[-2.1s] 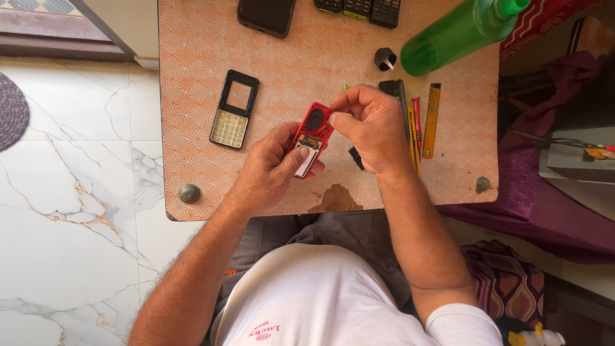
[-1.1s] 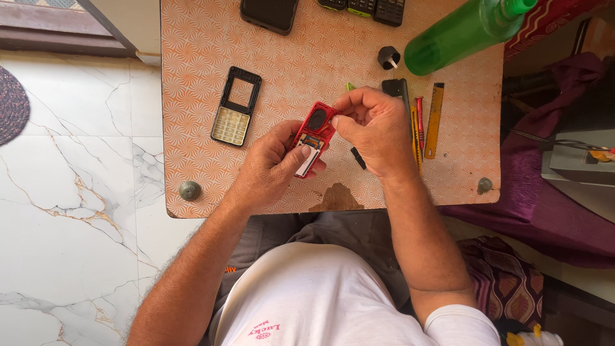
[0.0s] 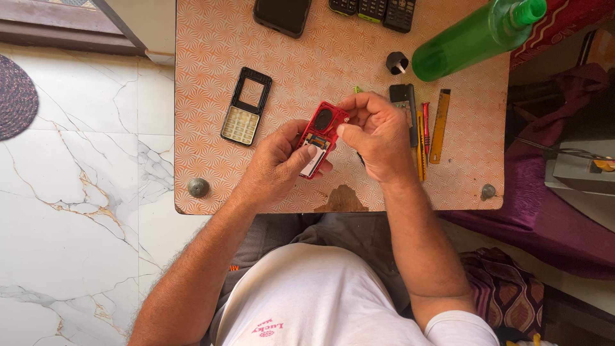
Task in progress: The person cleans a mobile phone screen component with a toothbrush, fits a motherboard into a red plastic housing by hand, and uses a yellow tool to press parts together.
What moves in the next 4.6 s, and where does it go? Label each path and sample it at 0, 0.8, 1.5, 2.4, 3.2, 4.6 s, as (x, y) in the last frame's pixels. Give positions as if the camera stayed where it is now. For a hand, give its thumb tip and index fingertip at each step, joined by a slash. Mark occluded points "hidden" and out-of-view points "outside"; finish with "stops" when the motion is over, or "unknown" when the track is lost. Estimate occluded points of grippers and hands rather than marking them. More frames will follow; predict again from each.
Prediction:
red phone housing: (319, 140) (317, 147) (313, 145) (311, 156) (311, 158) (317, 157)
left hand: (315, 147)/(323, 129) (319, 149)/(325, 132) (309, 137)/(318, 123) (309, 148)/(320, 127) (305, 136)/(322, 134) (309, 141)/(323, 131)
right hand: (341, 128)/(340, 108) (331, 125)/(329, 111) (339, 133)/(341, 108) (327, 139)/(329, 118) (331, 141)/(333, 122) (326, 128)/(330, 122)

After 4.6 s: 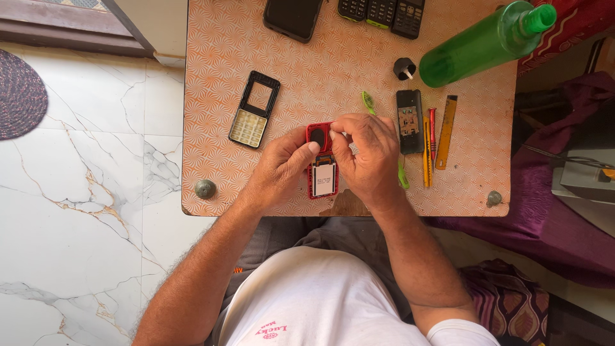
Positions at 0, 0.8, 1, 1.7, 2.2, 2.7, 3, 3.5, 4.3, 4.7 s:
red phone housing: (323, 161) (320, 166) (319, 165) (319, 167) (317, 167) (317, 165) (319, 166) (311, 152) (311, 167) (307, 173)
left hand: (315, 144)/(329, 134) (318, 143)/(322, 141) (317, 145)/(322, 142) (319, 149)/(324, 137) (318, 146)/(324, 134) (318, 146)/(323, 135) (318, 146)/(323, 138) (312, 130)/(317, 121) (314, 141)/(315, 131) (310, 148)/(313, 141)
right hand: (333, 131)/(338, 126) (328, 139)/(331, 134) (327, 136)/(333, 132) (334, 138)/(339, 130) (328, 139)/(331, 133) (327, 139)/(336, 126) (329, 138)/(336, 123) (337, 127)/(344, 116) (322, 204)/(338, 199) (331, 195)/(346, 195)

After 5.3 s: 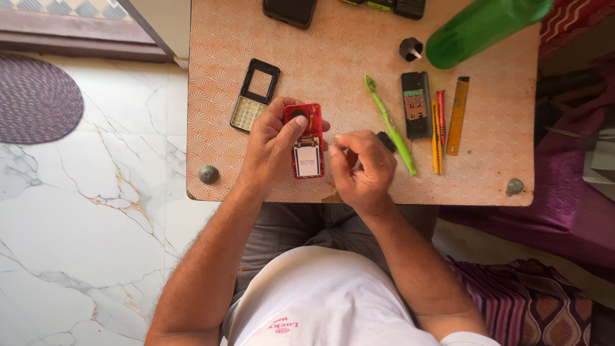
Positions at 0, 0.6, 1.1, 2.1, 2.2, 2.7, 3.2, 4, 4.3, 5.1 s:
left hand: (302, 119)/(309, 111) (302, 115)/(307, 103) (306, 113)/(309, 100) (307, 112)/(312, 104) (306, 112)/(312, 105) (308, 115)/(315, 107) (310, 116)/(315, 107) (314, 117)/(318, 109) stops
right hand: (333, 146)/(340, 140) (333, 121)/(317, 106) (322, 119)/(312, 109) (324, 122)/(317, 111) (329, 114)/(325, 103) (331, 121)/(337, 110) (328, 117)/(332, 106) (323, 116)/(328, 106) (327, 117)/(332, 107) (331, 119)/(330, 109)

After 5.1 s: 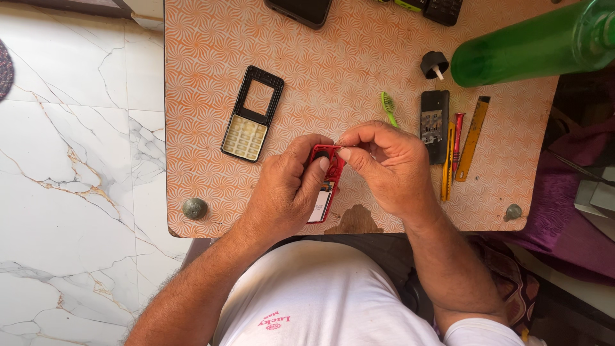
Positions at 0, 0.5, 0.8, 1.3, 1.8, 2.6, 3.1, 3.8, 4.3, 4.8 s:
red phone housing: (325, 184) (323, 184) (324, 183) (313, 181) (310, 180) (305, 177) (307, 175) (316, 180) stops
yellow utility knife: (448, 161) (448, 161) (448, 161) (448, 161) (448, 161) (456, 141) (459, 163) (396, 189) (372, 187) (377, 186)
left hand: (327, 160)/(330, 145) (325, 160)/(328, 144) (324, 159)/(327, 142) (314, 156)/(320, 152) (313, 154)/(317, 149) (306, 149)/(308, 141) (305, 151)/(311, 145) (311, 151)/(317, 144) (312, 155)/(317, 153) (309, 152)/(316, 147)
right hand: (343, 154)/(342, 142) (342, 152)/(347, 140) (346, 150)/(350, 138) (460, 135)/(474, 127) (450, 165)/(454, 155) (447, 163)/(460, 157) (456, 194)/(473, 166) (385, 202)/(384, 176) (372, 202)/(374, 177) (376, 190)/(378, 185)

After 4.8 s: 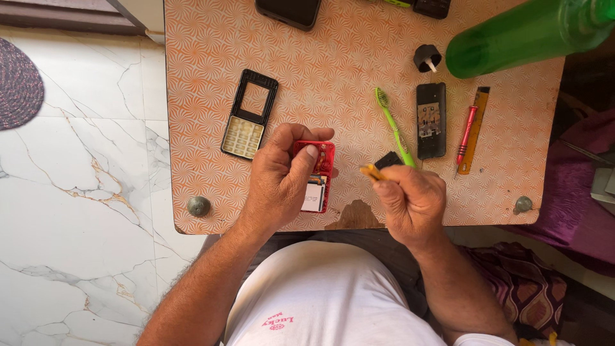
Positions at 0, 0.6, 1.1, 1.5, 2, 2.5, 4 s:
yellow utility knife: (379, 177) (359, 170) (357, 170) (357, 170) stops
right hand: (377, 181)/(380, 177) (358, 175)/(358, 155) (356, 177)/(355, 156) (357, 175)/(355, 154) (355, 174)/(356, 155) (352, 175)/(355, 155) (351, 178)/(355, 157)

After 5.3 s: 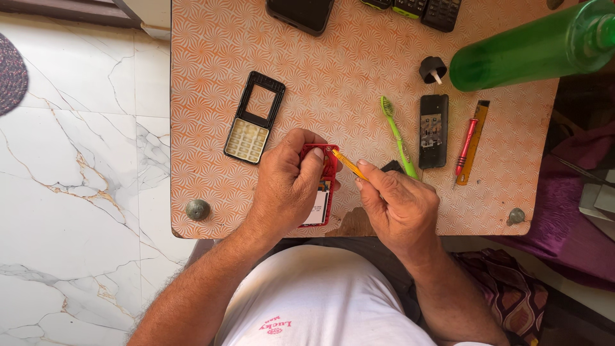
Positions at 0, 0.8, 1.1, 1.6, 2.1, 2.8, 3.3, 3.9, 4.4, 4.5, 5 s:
red phone housing: (320, 185) (319, 183) (320, 183) (320, 183) (317, 168) (320, 167) (321, 168) (318, 168) (321, 172) (321, 173) (318, 177)
yellow utility knife: (360, 174) (359, 171) (365, 173) (366, 171) (360, 142) (344, 139) (348, 144) (348, 143) (377, 141) (401, 144) (429, 161)
left hand: (318, 148)/(328, 151) (319, 147)/(329, 152) (319, 147)/(328, 151) (318, 147)/(328, 150) (309, 141)/(314, 129) (314, 147)/(317, 134) (314, 147)/(318, 136) stops
right hand: (360, 180)/(363, 161) (359, 178)/(364, 160) (367, 181)/(370, 164) (370, 182)/(373, 165) (327, 161)/(364, 128) (327, 150)/(358, 118) (327, 156)/(361, 125) (326, 156)/(360, 125) (367, 158)/(384, 142) (398, 160)/(408, 143) (425, 171)/(438, 149)

